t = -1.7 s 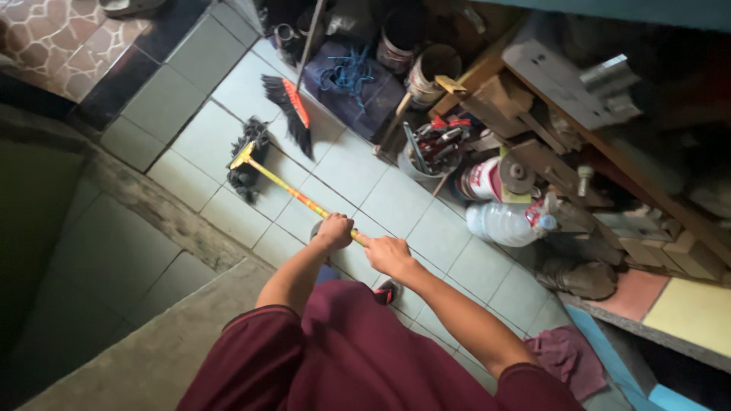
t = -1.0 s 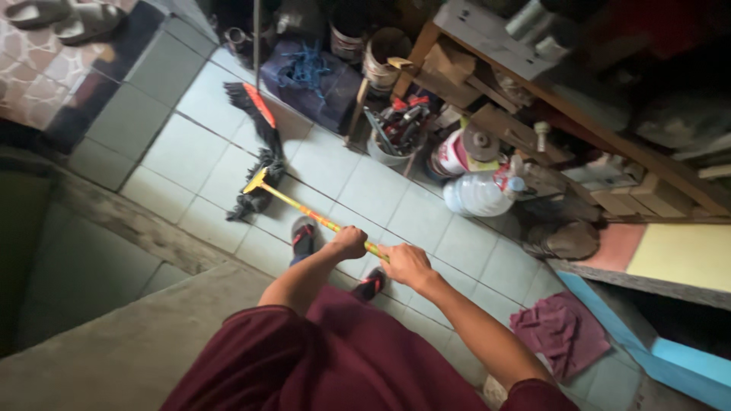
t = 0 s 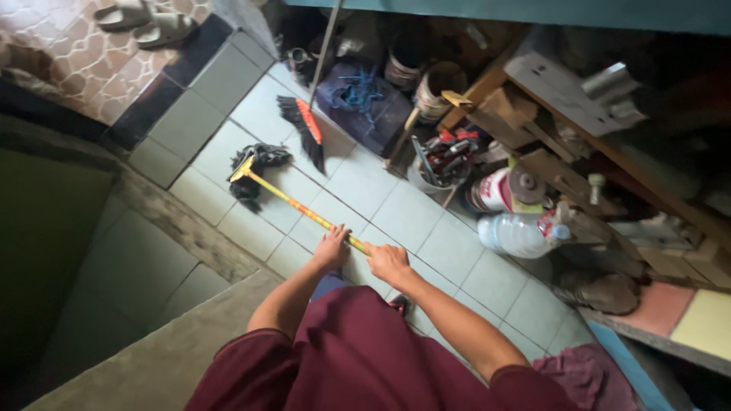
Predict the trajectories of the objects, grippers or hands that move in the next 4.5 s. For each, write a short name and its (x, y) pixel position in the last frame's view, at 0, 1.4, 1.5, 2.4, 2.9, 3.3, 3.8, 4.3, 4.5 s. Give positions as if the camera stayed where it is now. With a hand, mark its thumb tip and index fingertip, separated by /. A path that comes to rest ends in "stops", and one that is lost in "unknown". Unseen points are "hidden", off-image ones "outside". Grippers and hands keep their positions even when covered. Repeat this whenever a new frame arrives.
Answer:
string mop with yellow handle: (284, 198) (266, 185) (262, 187) (344, 234) (307, 207) (270, 184) (280, 188) (337, 229) (360, 247)
left hand: (351, 251)/(351, 229) (326, 218)/(324, 205) (321, 221)/(319, 207) (414, 266)/(414, 259) (368, 240)/(367, 232) (324, 217)/(322, 206) (340, 231)/(338, 221) (406, 271)/(400, 266) (430, 289)/(423, 278)
right hand: (368, 257)/(363, 244) (342, 229)/(340, 219) (338, 233)/(336, 223) (444, 291)/(437, 275) (390, 264)/(385, 252) (342, 235)/(342, 226) (358, 254)/(357, 242) (433, 299)/(427, 285) (458, 316)/(452, 299)

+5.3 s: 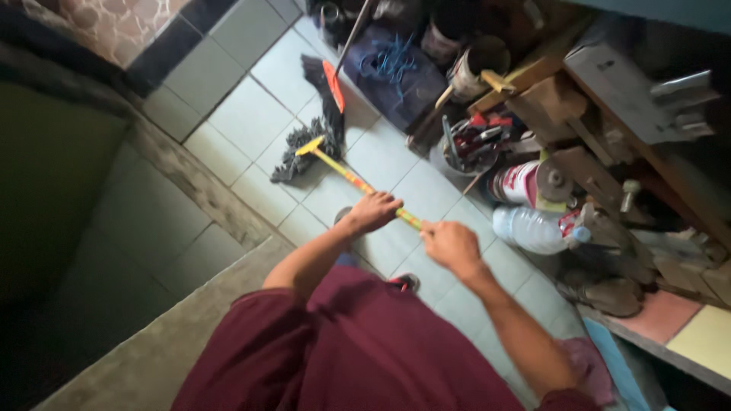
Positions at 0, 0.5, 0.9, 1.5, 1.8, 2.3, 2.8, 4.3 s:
string mop with yellow handle: (339, 169) (326, 159) (280, 140) (338, 179) (378, 219) (415, 240) (352, 207) (381, 224)
left hand: (397, 216)/(397, 207) (388, 208)/(390, 199) (332, 193)/(331, 178) (387, 232)/(388, 216) (422, 265)/(423, 251) (456, 289)/(452, 279) (411, 253)/(408, 245) (440, 268)/(436, 259)
right hand: (423, 238)/(424, 233) (413, 230)/(405, 216) (346, 211)/(346, 201) (410, 254)/(404, 242) (449, 291)/(448, 281) (489, 322)/(480, 304) (435, 275)/(428, 263) (495, 309)/(488, 292)

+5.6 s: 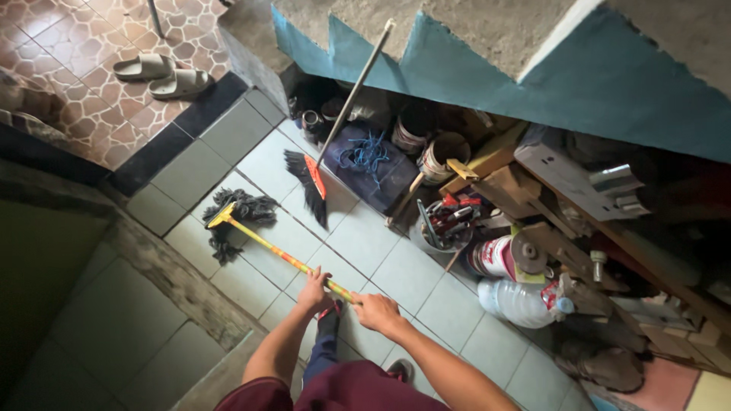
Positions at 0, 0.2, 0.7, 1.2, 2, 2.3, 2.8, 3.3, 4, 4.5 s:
string mop with yellow handle: (270, 245) (292, 261) (369, 321) (378, 326) (255, 255) (280, 269) (362, 320) (373, 320) (255, 258) (284, 273)
left hand: (331, 299)/(332, 275) (352, 297)/(356, 288) (424, 361)/(420, 349) (436, 361)/(427, 350) (316, 289)/(313, 277) (343, 306)/(341, 291) (415, 352)/(409, 338) (429, 356)/(415, 344) (306, 290)/(303, 281) (336, 295)/(341, 282)
right hand: (355, 309)/(349, 295) (381, 332)/(376, 315) (462, 396)/(454, 375) (481, 401)/(476, 387) (336, 309)/(331, 297) (368, 330)/(361, 311) (459, 390)/(453, 371) (475, 399)/(472, 385) (321, 307)/(320, 300) (371, 311)/(370, 301)

